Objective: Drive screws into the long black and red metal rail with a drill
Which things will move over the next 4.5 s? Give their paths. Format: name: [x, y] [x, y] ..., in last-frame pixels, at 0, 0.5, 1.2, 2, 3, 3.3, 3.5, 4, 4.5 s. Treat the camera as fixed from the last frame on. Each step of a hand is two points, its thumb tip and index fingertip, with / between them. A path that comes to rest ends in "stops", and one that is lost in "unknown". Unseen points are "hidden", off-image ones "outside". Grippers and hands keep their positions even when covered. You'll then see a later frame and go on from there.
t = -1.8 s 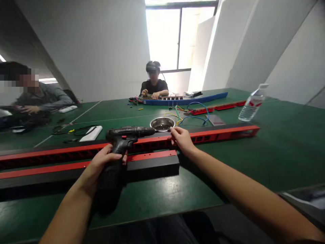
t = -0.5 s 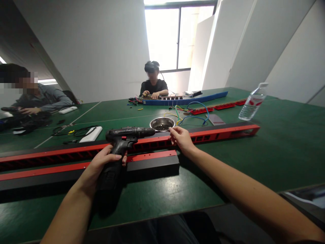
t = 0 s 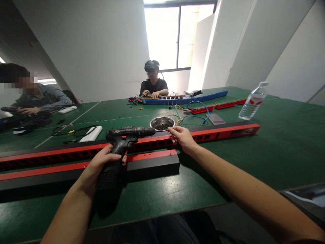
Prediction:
black cordless drill: [119, 148] [119, 148] [119, 149] [119, 148] [111, 125] [119, 122] [125, 118] [142, 113] [159, 108]
small dark screw: [168, 129] [168, 130] [168, 130] [168, 130] [165, 144] [165, 146] [166, 147] [170, 154] [176, 156]
left hand: [124, 154]/[123, 152] [124, 154]/[123, 151] [123, 155]/[124, 151] [123, 155]/[123, 151] [108, 133]/[116, 116] [116, 129]/[125, 111] [121, 124]/[126, 109] unknown
right hand: [168, 128]/[169, 132] [168, 128]/[171, 133] [168, 128]/[172, 133] [168, 129]/[171, 133] [167, 143]/[167, 149] [167, 146]/[167, 154] [168, 146]/[167, 152] [169, 152]/[167, 154] [169, 152]/[169, 153]

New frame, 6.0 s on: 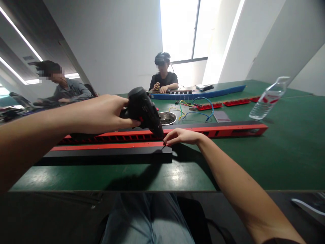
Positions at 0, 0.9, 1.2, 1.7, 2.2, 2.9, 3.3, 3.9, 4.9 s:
black cordless drill: hidden [114, 127] [118, 129] [112, 128] [118, 131] [121, 132] stops
black rail with solid red strip: [97, 152] [88, 151] [97, 152] [95, 153] [103, 153] [117, 153] stops
right hand: [168, 146]/[164, 145] [156, 140]/[158, 143] [151, 148]/[151, 149] [161, 147]/[160, 150] [181, 145]/[180, 147] [167, 120]/[168, 121] [166, 120]/[169, 120] [163, 125]/[163, 124] [163, 119]/[167, 123]

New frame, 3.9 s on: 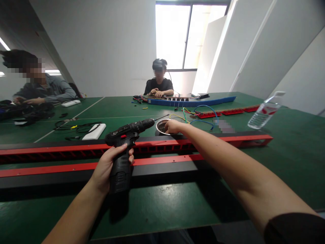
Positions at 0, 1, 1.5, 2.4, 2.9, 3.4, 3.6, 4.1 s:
black cordless drill: [123, 146] [125, 148] [127, 150] [129, 153] stops
small dark screw: hidden [174, 129] [186, 132] [184, 134] stops
left hand: [128, 146]/[131, 149] [129, 148]/[131, 150] [133, 152]/[133, 150] [135, 157]/[135, 153] stops
right hand: [165, 134]/[165, 133] [172, 129]/[175, 133] [185, 130]/[185, 134] [183, 131]/[184, 136] stops

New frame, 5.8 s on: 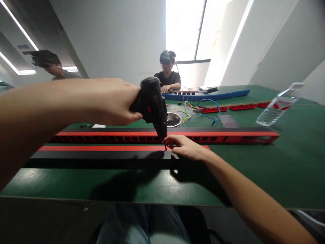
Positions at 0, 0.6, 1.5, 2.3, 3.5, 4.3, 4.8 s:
black cordless drill: [150, 103] [158, 103] [155, 104] [116, 110] [127, 128] [133, 131] [134, 131]
black rail with solid red strip: [114, 156] [114, 156] [114, 156] [114, 156] [124, 156] [131, 156] [131, 156]
left hand: [143, 116]/[140, 102] [150, 111]/[142, 98] [153, 114]/[143, 99] [123, 125]/[117, 112] [131, 132]/[131, 130] [138, 136]/[137, 135] [139, 139]/[139, 134]
right hand: [171, 151]/[163, 146] [164, 166]/[167, 155] [172, 155]/[162, 147] [165, 148]/[167, 149] [192, 148]/[192, 151] [200, 136]/[201, 138] [174, 121]/[173, 122]

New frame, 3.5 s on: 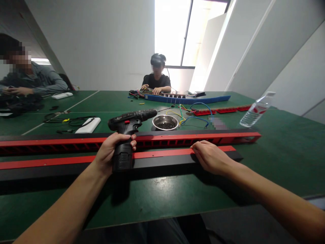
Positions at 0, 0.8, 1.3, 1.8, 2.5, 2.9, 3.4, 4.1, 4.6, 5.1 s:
black cordless drill: [126, 133] [134, 137] [135, 136] [134, 137] [134, 136] [129, 135] [128, 140] [129, 143] stops
black rail with solid red strip: [120, 165] [126, 163] stops
small dark screw: hidden hidden hidden hidden hidden [170, 121] [178, 124] [181, 126] stops
left hand: [131, 138]/[131, 136] [140, 142]/[139, 140] [142, 145]/[141, 140] [142, 146]/[140, 141] [140, 145]/[139, 141] [135, 142]/[134, 140] [134, 146]/[133, 141] [135, 148]/[134, 141] stops
right hand: [194, 151]/[193, 154] [201, 139]/[201, 141] [171, 124]/[169, 124] [160, 129]/[158, 127] [167, 121]/[166, 122] [170, 121]/[171, 123] [177, 126]/[178, 126] [181, 124]/[180, 127] [182, 125]/[183, 125] [181, 126]/[183, 125]

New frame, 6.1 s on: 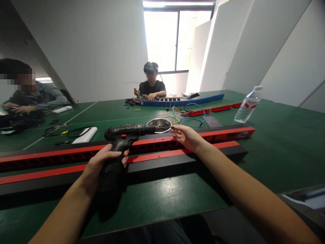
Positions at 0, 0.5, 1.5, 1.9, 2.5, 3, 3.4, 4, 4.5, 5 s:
black cordless drill: [118, 148] [119, 148] [117, 149] [94, 139] [114, 123] [142, 109] [144, 107] [144, 108] stops
small dark screw: [172, 127] [172, 127] [171, 129] [161, 142] [158, 155] [159, 159] [159, 159] [159, 159] [159, 159] hidden
left hand: [123, 154]/[124, 149] [124, 153]/[126, 148] [124, 155]/[124, 146] [99, 153]/[100, 137] [93, 132]/[110, 113] [139, 115]/[134, 107] [138, 118]/[127, 111] [139, 120]/[130, 108] [142, 121]/[127, 113] [141, 122]/[127, 111]
right hand: [173, 127]/[173, 127] [171, 127]/[173, 128] [172, 128]/[174, 129] [162, 141]/[162, 144] [163, 155]/[158, 156] [162, 176]/[160, 159] [161, 175]/[163, 161] [161, 173]/[160, 159] [160, 159]/[158, 156] [161, 159]/[157, 157]

